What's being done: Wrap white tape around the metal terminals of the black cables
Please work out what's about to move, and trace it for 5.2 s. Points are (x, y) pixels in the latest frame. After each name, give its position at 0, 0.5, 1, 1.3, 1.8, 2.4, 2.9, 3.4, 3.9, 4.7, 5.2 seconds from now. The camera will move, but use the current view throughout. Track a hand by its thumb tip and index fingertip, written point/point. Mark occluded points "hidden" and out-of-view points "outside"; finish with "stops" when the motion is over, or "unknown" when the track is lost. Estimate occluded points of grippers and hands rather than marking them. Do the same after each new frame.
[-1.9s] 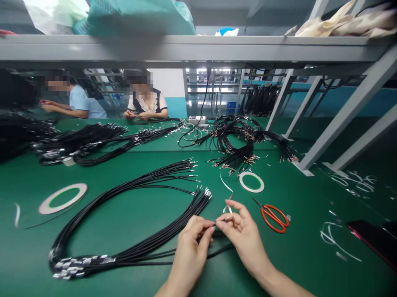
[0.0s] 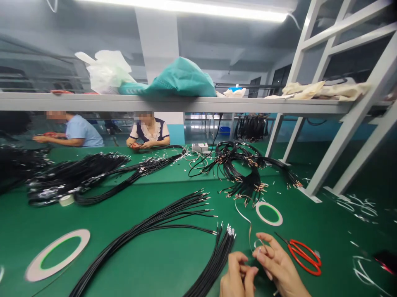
white tape strip: (250, 225) (262, 225) (260, 225) (254, 233) (254, 230) (261, 223) (261, 226) (260, 232) (259, 232) (259, 228) (257, 227)
black cable with metal terminal: (251, 262) (253, 263) (242, 249) (248, 256) (248, 259) (248, 247) (250, 246) (254, 253) stops
left hand: (252, 264)/(246, 261) (255, 266)/(242, 258) (246, 254)/(240, 247) (256, 259)/(253, 255) (257, 264)/(255, 257) (250, 257)/(249, 243) (251, 259)/(253, 242) (253, 263)/(253, 256) (254, 266)/(262, 256) (255, 265)/(255, 250) (256, 252)/(256, 257)
right hand: (257, 250)/(256, 236) (267, 252)/(264, 237) (261, 243)/(251, 238) (257, 253)/(245, 254) (263, 256)/(248, 246) (271, 253)/(271, 267) (268, 252)/(267, 262) (263, 255)/(264, 271) (263, 254)/(263, 269) (260, 254)/(262, 266) (258, 256)/(260, 267)

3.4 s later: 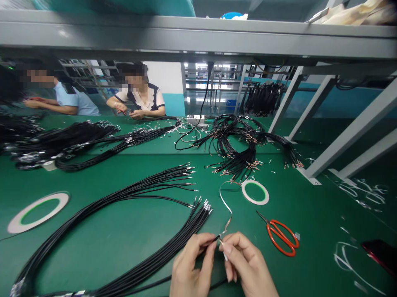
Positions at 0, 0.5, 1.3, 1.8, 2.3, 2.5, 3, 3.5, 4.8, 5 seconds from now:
left hand: (214, 247)/(215, 240) (214, 251)/(224, 243) (216, 249)/(221, 234) (219, 238)/(221, 240) (217, 236)/(218, 234) (216, 239)/(216, 235) (216, 238)/(215, 239) (215, 239)/(216, 240) (217, 237)/(219, 250) (217, 237)/(219, 256)
right hand: (225, 243)/(224, 256) (226, 240)/(225, 253) (224, 240)/(225, 250) (222, 241)/(222, 250) (221, 241)/(221, 241) (222, 239)/(217, 233) (221, 240)/(217, 238) (221, 240)/(214, 241) (222, 239)/(216, 248) (220, 239)/(216, 246)

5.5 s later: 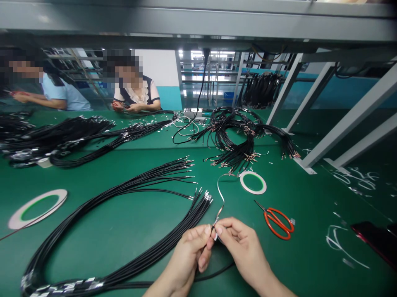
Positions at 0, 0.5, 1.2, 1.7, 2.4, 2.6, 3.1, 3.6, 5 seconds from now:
white tape strip: (223, 203) (222, 202) (228, 201) (227, 200) (227, 200) (227, 200) (227, 201) (228, 200) (223, 193)
black cable with metal terminal: (212, 227) (213, 226) (214, 224) (214, 225) (213, 226) (215, 227) (216, 226) (215, 226) (210, 215)
left hand: (214, 225)/(213, 245) (215, 226)/(213, 243) (215, 229)/(216, 227) (213, 232)/(216, 233) (212, 233)/(212, 223) (213, 235)/(217, 225) (213, 234)/(218, 225) (215, 236)/(219, 224) (211, 219)/(212, 216)
right hand: (218, 228)/(213, 230) (219, 227)/(213, 228) (220, 230)/(218, 236) (219, 235)/(219, 240) (220, 233)/(219, 238) (221, 231)/(219, 234) (221, 230)/(219, 234) (221, 230)/(219, 234) (214, 221)/(212, 226)

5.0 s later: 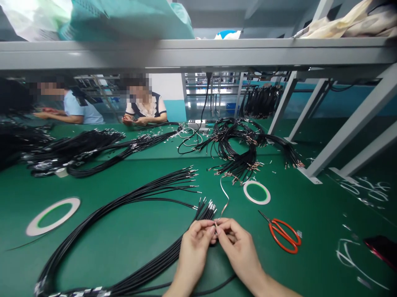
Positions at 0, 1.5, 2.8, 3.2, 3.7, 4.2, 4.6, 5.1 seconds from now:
black cable with metal terminal: (215, 224) (215, 228) (214, 231) (216, 232) (219, 237) (217, 227) (218, 228) (218, 230)
left hand: (216, 228)/(217, 225) (218, 229)/(217, 234) (217, 231)/(217, 243) (219, 235)/(218, 248) (220, 238)/(223, 253) (218, 233)/(218, 230) (213, 235)/(220, 228) (215, 240)/(225, 233)
right hand: (219, 230)/(217, 235) (219, 229)/(216, 234) (219, 228)/(217, 235) (218, 230)/(218, 236) (218, 230)/(220, 237) (226, 218)/(223, 222) (226, 220)/(223, 218) (221, 225)/(224, 219)

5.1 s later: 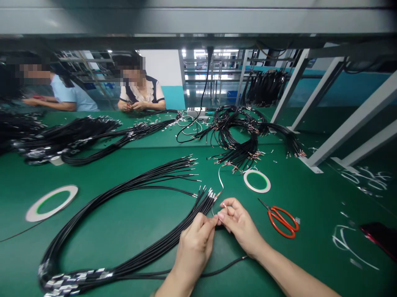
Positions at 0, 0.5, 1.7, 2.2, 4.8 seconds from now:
black cable with metal terminal: (217, 218) (221, 223) (219, 239) stops
left hand: (214, 226)/(223, 220) (220, 230)/(220, 226) (214, 223)/(221, 222) (210, 221)/(216, 220) (200, 225)/(198, 213)
right hand: (220, 212)/(223, 207) (226, 210)/(225, 204) (218, 220)/(211, 212) (216, 221)/(211, 220) (224, 208)/(224, 215)

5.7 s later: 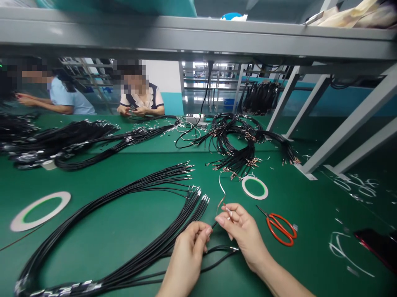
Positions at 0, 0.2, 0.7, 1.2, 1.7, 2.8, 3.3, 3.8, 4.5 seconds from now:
white tape strip: (224, 196) (222, 197) (223, 197) (227, 201) (231, 203) (231, 203) (231, 203) (231, 202) (229, 200)
left hand: (210, 227)/(212, 236) (211, 230)/(214, 242) (212, 230)/(216, 239) (210, 233)/(219, 218) (213, 235)/(216, 230) (214, 238)/(226, 224) (215, 233)/(220, 223) (218, 229)/(217, 227) (216, 224)/(214, 225)
right hand: (220, 217)/(224, 209) (217, 224)/(222, 213) (217, 226)/(222, 213) (226, 226)/(222, 229) (222, 229)/(222, 240) (222, 228)/(222, 236) (220, 228)/(220, 235) (218, 226)/(219, 237) (218, 229)/(216, 239)

